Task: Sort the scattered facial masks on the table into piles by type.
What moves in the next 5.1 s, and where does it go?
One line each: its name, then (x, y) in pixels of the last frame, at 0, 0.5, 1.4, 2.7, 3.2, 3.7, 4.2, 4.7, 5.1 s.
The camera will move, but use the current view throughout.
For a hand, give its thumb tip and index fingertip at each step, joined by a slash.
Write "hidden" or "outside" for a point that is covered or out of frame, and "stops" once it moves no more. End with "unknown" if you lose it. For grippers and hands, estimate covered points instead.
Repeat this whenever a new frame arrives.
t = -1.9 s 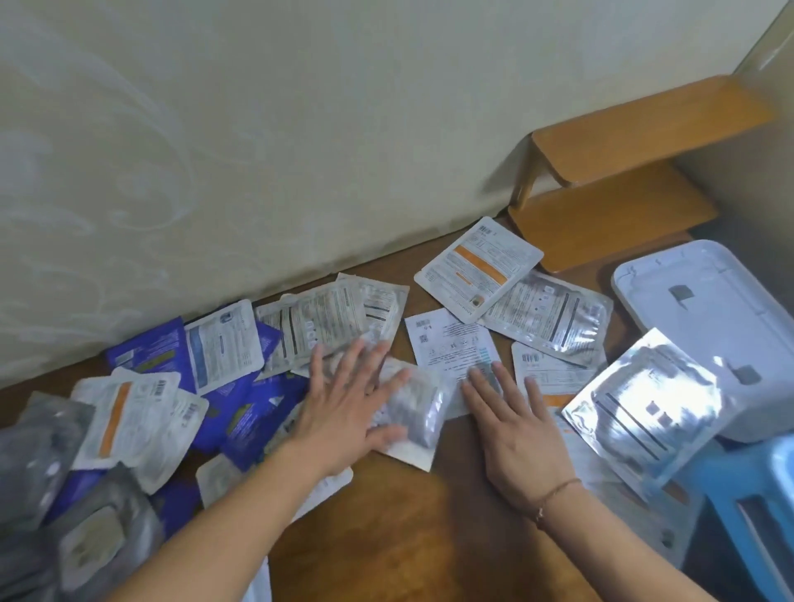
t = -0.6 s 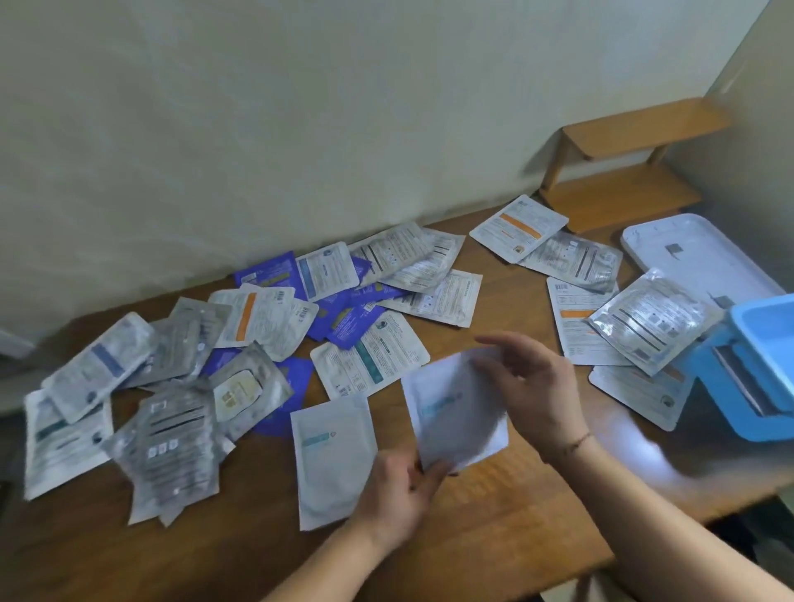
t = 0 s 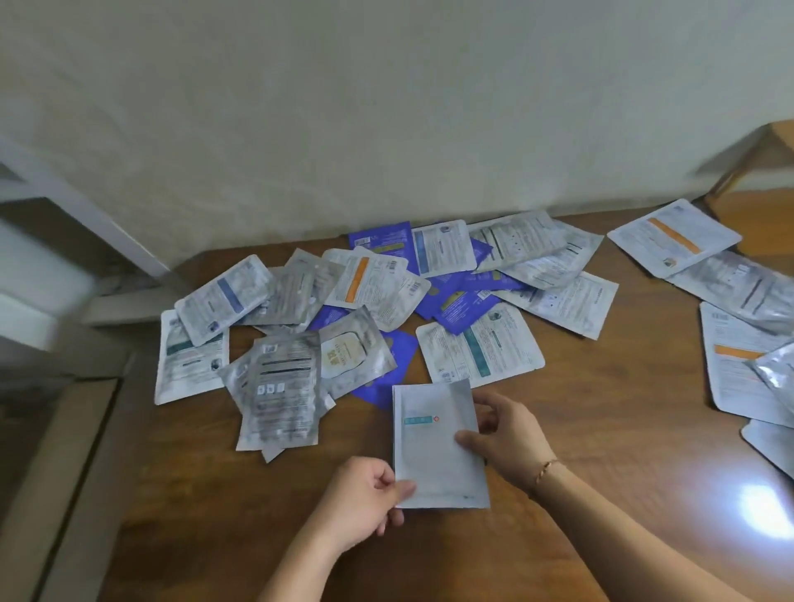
white mask packet with teal label: (437, 444) (438, 447) (437, 447) (583, 399) stops
white mask packet with teal label: (407, 452) (397, 465) hidden hidden hidden hidden hidden hidden hidden
green illustrated mask packet: (480, 348) (480, 348) (480, 348) (453, 406) (415, 454) (413, 478) (427, 468) (436, 475) (433, 448)
left hand: (412, 477)/(398, 500) (431, 517)/(409, 432) (432, 496)/(394, 413) (479, 498)/(443, 426) (421, 518)/(395, 453) (404, 516)/(400, 440) (410, 484)/(384, 440) (464, 533)/(404, 470) (432, 474)/(385, 424)
right hand: (452, 430)/(460, 390) (480, 441)/(477, 392) (440, 387)/(430, 370) (472, 467)/(473, 418) (409, 423)/(429, 394) (424, 451)/(415, 407) (443, 413)/(470, 425) (428, 483)/(431, 422) (432, 459)/(429, 404)

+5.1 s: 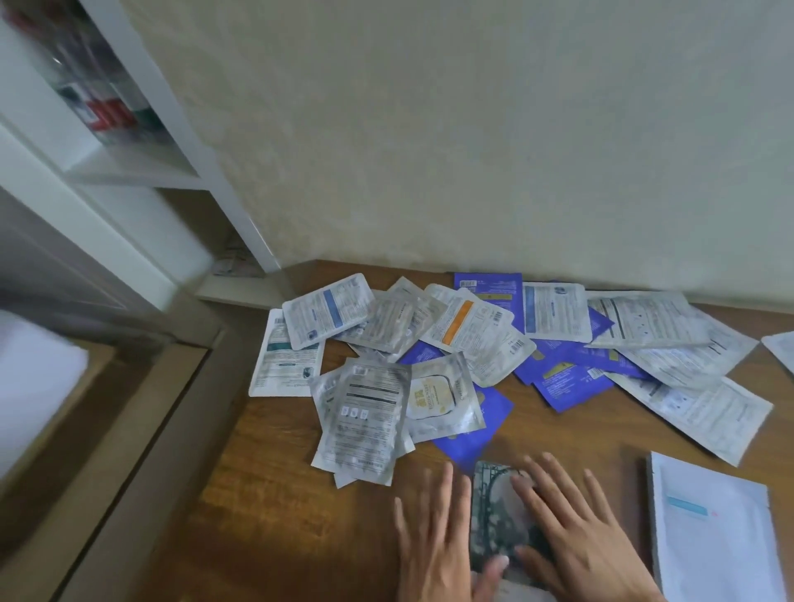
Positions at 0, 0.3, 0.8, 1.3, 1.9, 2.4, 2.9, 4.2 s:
green illustrated mask packet: (509, 528) (499, 490) (499, 490) (499, 490) (499, 490) (499, 490) hidden hidden
green illustrated mask packet: (287, 356) (287, 356) (287, 356) (268, 361) (292, 413) (471, 458) (522, 556) (517, 515)
silver foil mask packet: (365, 420) (373, 419) (392, 462) (380, 461) (377, 449) stops
silver foil mask packet: (325, 397) (325, 397) (325, 397) (362, 382) (370, 380) stops
silver mask packet with jar picture: (439, 396) (439, 396) (464, 366) (464, 378) (447, 383) stops
left hand: (506, 560)/(461, 484) (415, 459)/(394, 417) (300, 411)/(262, 392) (237, 387)/(235, 389) (255, 450)/(222, 411) (456, 493)/(420, 429) outside/(469, 509) outside/(763, 423)
right hand: (511, 544)/(514, 478) (414, 417)/(411, 378) (418, 418)/(414, 380) (371, 410)/(367, 368) (311, 428)/(284, 412) (470, 379)/(476, 377) (534, 477)/(537, 477) outside

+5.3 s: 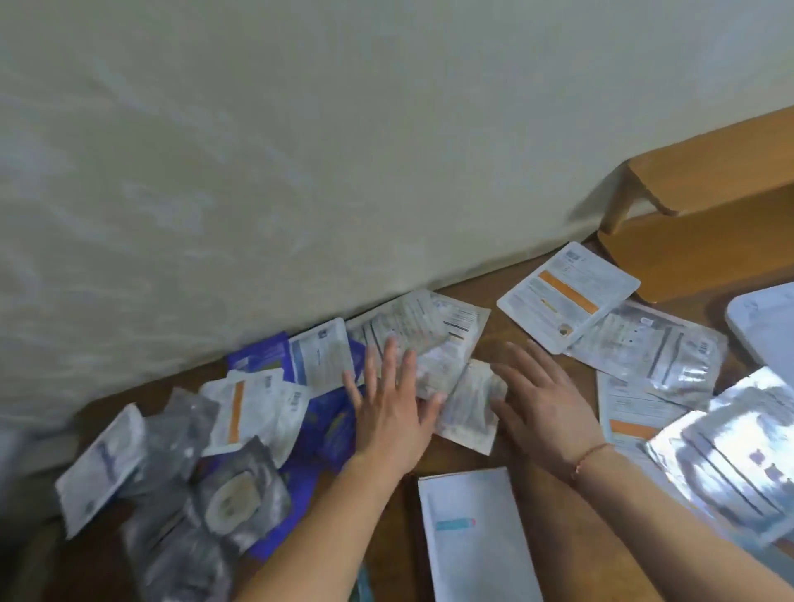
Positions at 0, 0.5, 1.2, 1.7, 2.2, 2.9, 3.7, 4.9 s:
green illustrated mask packet: (285, 420) (292, 409) (286, 441) (297, 425) (299, 439) (331, 581) outside outside
orange illustrated mask packet: (239, 411) (239, 411) (222, 410) (205, 417) stops
silver mask packet with jar picture: (238, 499) (238, 499) (218, 499) (205, 499) (185, 519) stops
white mask packet with blue stripe: (321, 356) (321, 356) (348, 366) stops
silver foil mask packet: (397, 328) (452, 331) (461, 328) stops
silver foil mask packet: (449, 341) (504, 337) (498, 375) stops
silver foil mask packet: (469, 405) (437, 413) (444, 416) stops
left hand: (440, 388)/(412, 342) (328, 438)/(302, 390) (258, 492)/(255, 447) (215, 491)/(187, 452) (216, 532)/(216, 497) outside outside outside
right hand: (491, 402)/(492, 368) (457, 410)/(458, 380) (359, 403)/(378, 370) (287, 460)/(317, 444) (313, 451)/(318, 461) outside outside outside/(312, 569)

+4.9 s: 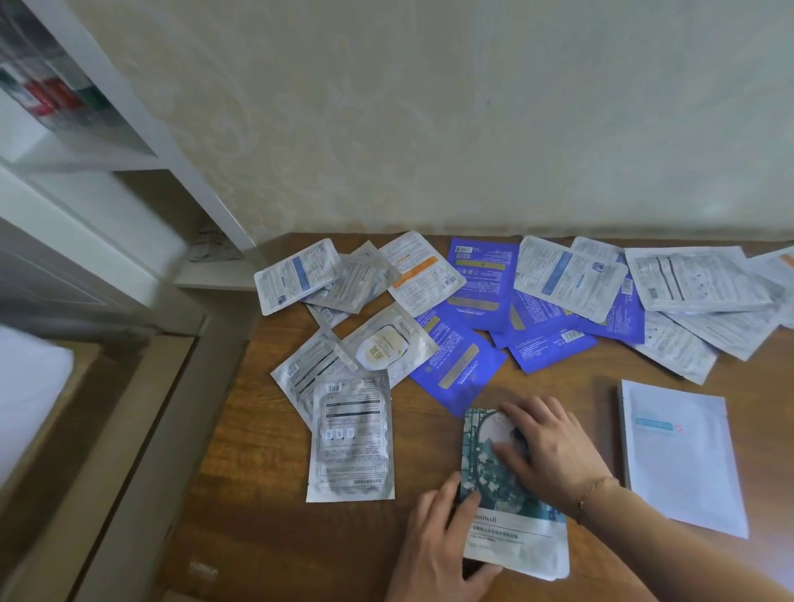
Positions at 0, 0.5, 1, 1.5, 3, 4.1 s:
green illustrated mask packet: (512, 493) (513, 487) (508, 463) stops
silver foil mask packet: (351, 436) (350, 437) (311, 420) hidden hidden hidden
white mask packet with blue stripe: (568, 278) (568, 278) (562, 276) (548, 282) (539, 267) (521, 262)
white mask packet with blue stripe: (598, 251) (598, 251) (598, 251) (598, 251) (598, 251) (653, 295)
silver foil mask packet: (695, 279) (695, 279) (695, 279) (686, 275) outside outside
silver foil mask packet: (741, 329) (741, 329) (741, 329) (736, 313) (630, 261) (601, 257)
silver foil mask packet: (677, 346) (677, 346) (677, 346) (677, 346) (677, 346) (714, 340)
purple mask packet: (622, 313) (622, 313) (622, 313) (622, 313) (651, 297) (650, 282)
left hand: (508, 581)/(481, 505) (411, 437)/(383, 398) (368, 426)/(336, 389) (610, 341)/(593, 311) (643, 321)/(600, 250) (608, 320)/(579, 245)
right hand: (495, 445)/(506, 417) (489, 427)/(492, 404) (549, 321)/(572, 287) (662, 324)/(674, 292) (761, 350)/(774, 329) (659, 327)/(639, 324)

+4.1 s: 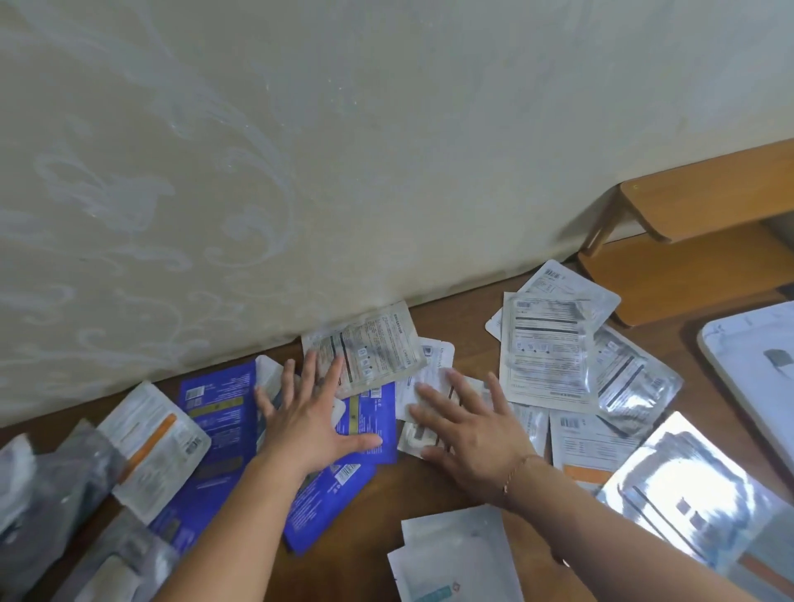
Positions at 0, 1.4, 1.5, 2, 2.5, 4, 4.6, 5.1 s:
white mask packet with teal label: (453, 575) (453, 575) (453, 575) (453, 575) (453, 575) (489, 580) (500, 524) (500, 524)
orange illustrated mask packet: (151, 449) (151, 449) (151, 449) (151, 449) (151, 449) (151, 449) (151, 449) (176, 436)
white mask packet with blue stripe: (273, 391) (279, 420) (291, 418) (320, 425) stops
white mask packet with blue stripe: (426, 375) (500, 367) stops
silver foil mask packet: (365, 349) (409, 342) stops
silver foil mask packet: (478, 428) (531, 438) stops
purple mask packet: (370, 422) (399, 436) stops
left hand: (380, 434)/(333, 348) outside outside outside outside outside outside outside
right hand: (419, 440)/(418, 418) (319, 468)/(290, 435) (350, 471)/(316, 447) (333, 544)/(311, 503) outside (508, 593)/(506, 561) (191, 483)/(207, 451) (192, 445)/(210, 440)

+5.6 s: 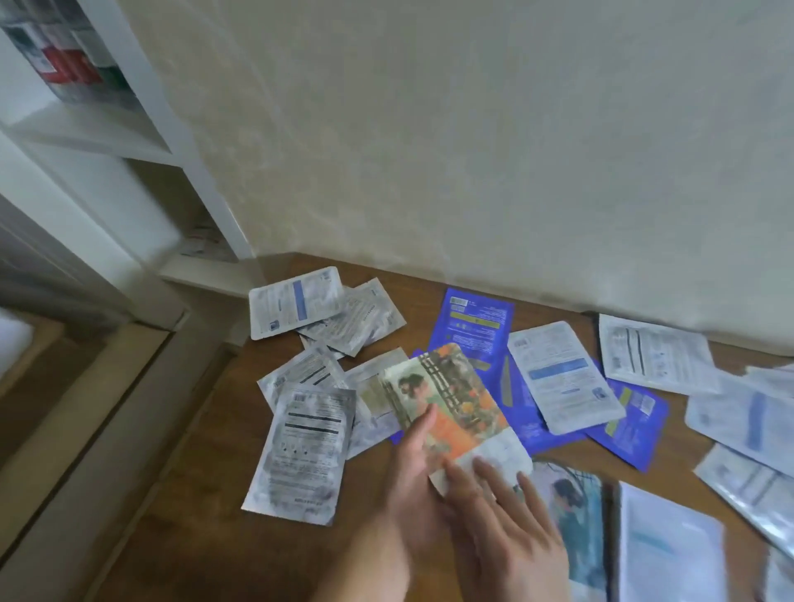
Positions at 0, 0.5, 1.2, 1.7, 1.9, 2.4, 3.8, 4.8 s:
orange illustrated mask packet: (455, 420) (418, 583) (437, 563) (377, 521) stops
white mask packet with blue stripe: (748, 420) (748, 420) (748, 420) (748, 420) (748, 420) (760, 427) (730, 392) (730, 392)
silver foil mask packet: outside outside outside outside outside outside (662, 385) (680, 419)
silver foil mask packet: (748, 492) (748, 492) (748, 492) (748, 492) (748, 492) outside (770, 495) (770, 495)
left hand: (437, 398)/(490, 431) (414, 592)/(416, 561) outside/(388, 580) (498, 529)/(473, 487) (617, 522)/(588, 483) outside (629, 372)/(608, 337) (491, 586)/(490, 539)
right hand: (459, 497)/(445, 485) outside/(429, 595) outside/(438, 544) (556, 543)/(566, 469) (702, 509)/(710, 487) outside outside outside/(534, 592)

